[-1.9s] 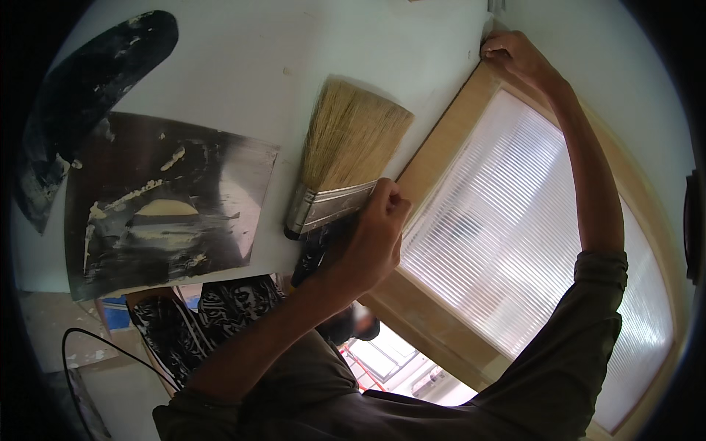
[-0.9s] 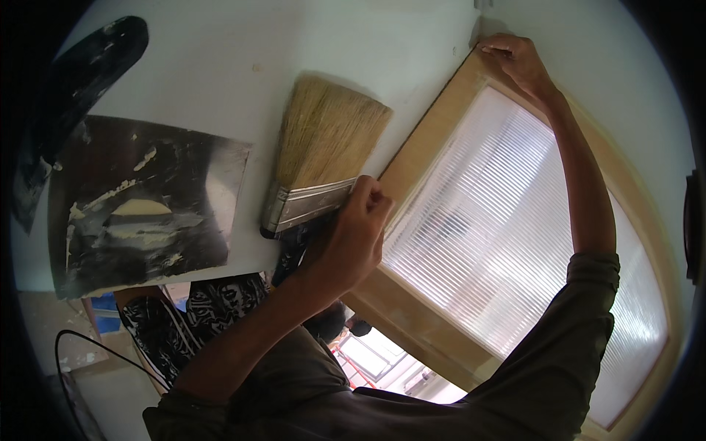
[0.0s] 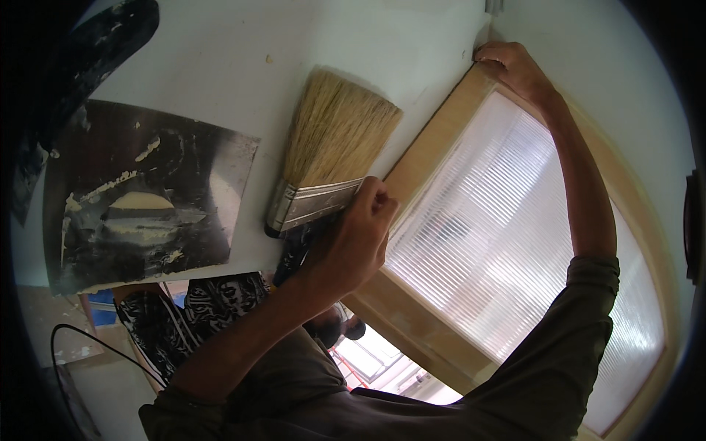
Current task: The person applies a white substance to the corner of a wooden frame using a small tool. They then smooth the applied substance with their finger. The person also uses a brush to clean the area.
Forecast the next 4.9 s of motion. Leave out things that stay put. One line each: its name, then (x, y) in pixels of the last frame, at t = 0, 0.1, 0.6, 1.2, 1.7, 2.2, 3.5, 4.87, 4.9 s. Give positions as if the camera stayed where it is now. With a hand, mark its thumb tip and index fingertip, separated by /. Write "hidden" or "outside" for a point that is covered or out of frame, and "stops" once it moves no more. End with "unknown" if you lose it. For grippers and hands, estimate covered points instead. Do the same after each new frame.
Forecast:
small folded piece of brown sandpaper: (477, 55) (476, 56) (492, 56) (487, 56) (483, 57) (483, 60) (484, 58) hidden hidden
right hand: (485, 64)/(478, 56) (483, 67)/(476, 57) (495, 59)/(489, 50) (487, 73)/(478, 60) (491, 59)/(484, 53) (490, 70)/(484, 62) (493, 61)/(486, 54) (481, 80)/(469, 65) (480, 81)/(468, 66)

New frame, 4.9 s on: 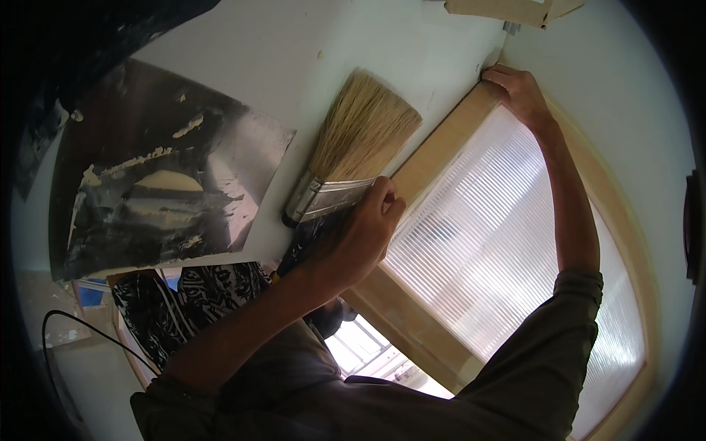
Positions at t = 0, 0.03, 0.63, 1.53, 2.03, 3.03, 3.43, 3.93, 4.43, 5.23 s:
small folded piece of brown sandpaper: hidden hidden (487, 78) (489, 79) (479, 86) (496, 75) (494, 75) (492, 76) (490, 78) (516, 67)
left hand: (393, 219)/(396, 209) (394, 219)/(396, 209) (385, 223)/(395, 206) (401, 216)/(398, 207) (400, 216)/(400, 205) (404, 217)/(403, 205) (394, 219)/(401, 205) (391, 220)/(401, 203) (388, 223)/(399, 204) (419, 217)/(421, 205)
right hand: (493, 89)/(483, 74) (492, 90)/(482, 75) (492, 84)/(487, 75) (496, 85)/(490, 75) (491, 89)/(486, 81) (499, 79)/(497, 73) (498, 86)/(490, 74) (496, 81)/(491, 75) (506, 92)/(491, 78) (509, 68)/(510, 61)

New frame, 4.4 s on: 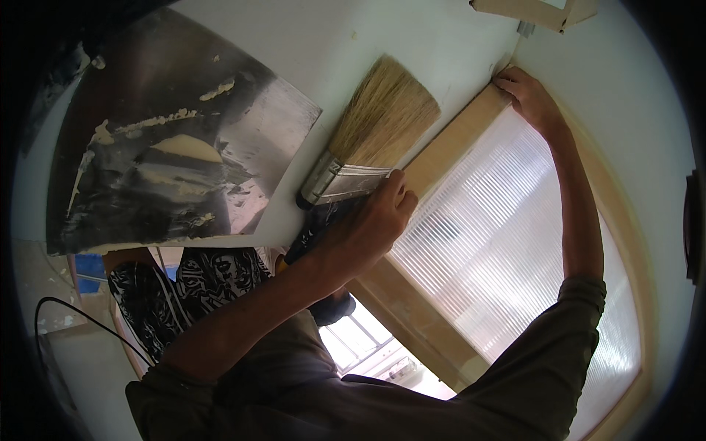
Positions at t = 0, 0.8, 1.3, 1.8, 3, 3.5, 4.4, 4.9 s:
small folded piece of brown sandpaper: (495, 79) (521, 70) (521, 53) (520, 21) (515, 64) (502, 61) hidden hidden
left hand: (391, 217)/(403, 199) (422, 212)/(425, 199) (599, 78)/(599, 70) (546, 16)/(541, 19) (518, 59)/(508, 59) (507, 61)/(499, 57) (507, 66)/(499, 60) (511, 66)/(503, 62)
right hand: (510, 94)/(496, 80) (514, 70)/(515, 64) (549, 52)/(536, 42) (498, 26)/(493, 8) outside outside outside/(489, 2) outside/(486, 8)

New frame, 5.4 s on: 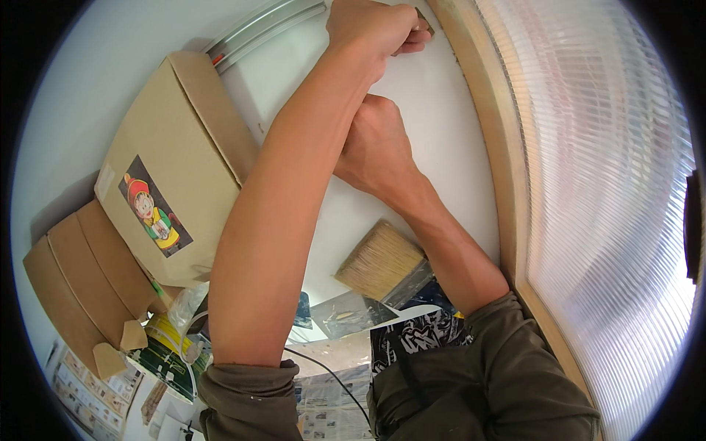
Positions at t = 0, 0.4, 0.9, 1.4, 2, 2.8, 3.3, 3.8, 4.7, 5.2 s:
left hand: (411, 18)/(417, 27) (417, 19)/(419, 27) (433, 12)/(420, 22) (433, 10)/(403, 12) (436, 10)/(417, 18) (421, 11)/(416, 21) (418, 15)/(414, 13) (424, 22)/(427, 24) (424, 13)/(405, 12) (421, 3)/outside
right hand: (308, 140)/(323, 120) (309, 139)/(328, 123) (312, 139)/(332, 126) (315, 127)/(337, 117) (321, 127)/(343, 124) (315, 133)/(336, 128) (316, 138)/(330, 126) (314, 139)/(331, 129) (330, 138)/(331, 119) (315, 139)/(339, 131)

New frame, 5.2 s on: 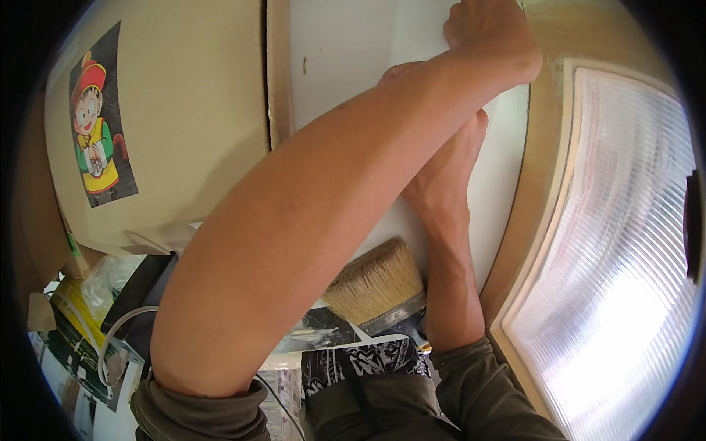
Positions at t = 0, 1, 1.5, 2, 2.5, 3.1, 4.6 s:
left hand: (518, 38)/(497, 17) (538, 54)/(507, 17) (530, 47)/(516, 29) (536, 65)/(522, 43) (531, 54)/(500, 18) (530, 58)/(497, 25) (530, 62)/(517, 37)
right hand: (363, 108)/(393, 112) (370, 117)/(406, 124) (372, 117)/(406, 120) (368, 120)/(403, 122) (370, 113)/(404, 120) (363, 112)/(393, 114) (356, 115)/(390, 112)

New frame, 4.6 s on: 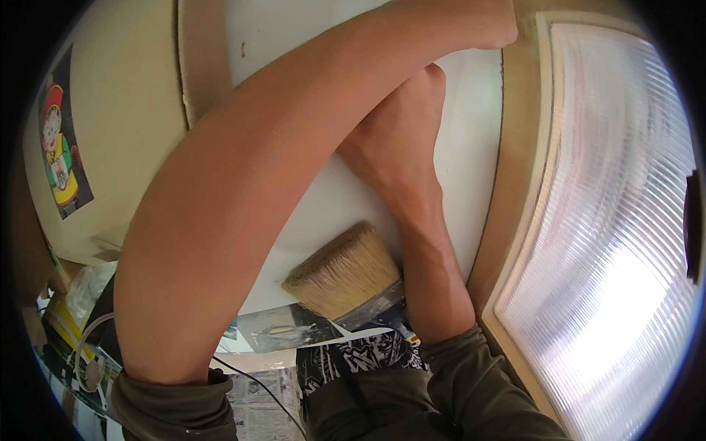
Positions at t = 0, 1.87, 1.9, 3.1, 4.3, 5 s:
left hand: (494, 19)/outside (484, 4)/(476, 6) (482, 4)/(472, 5) outside outside outside
right hand: (301, 95)/(339, 87) (306, 89)/(330, 77) (306, 89)/(330, 77) (300, 86)/(328, 75) (309, 84)/(340, 88) (306, 88)/(337, 84)

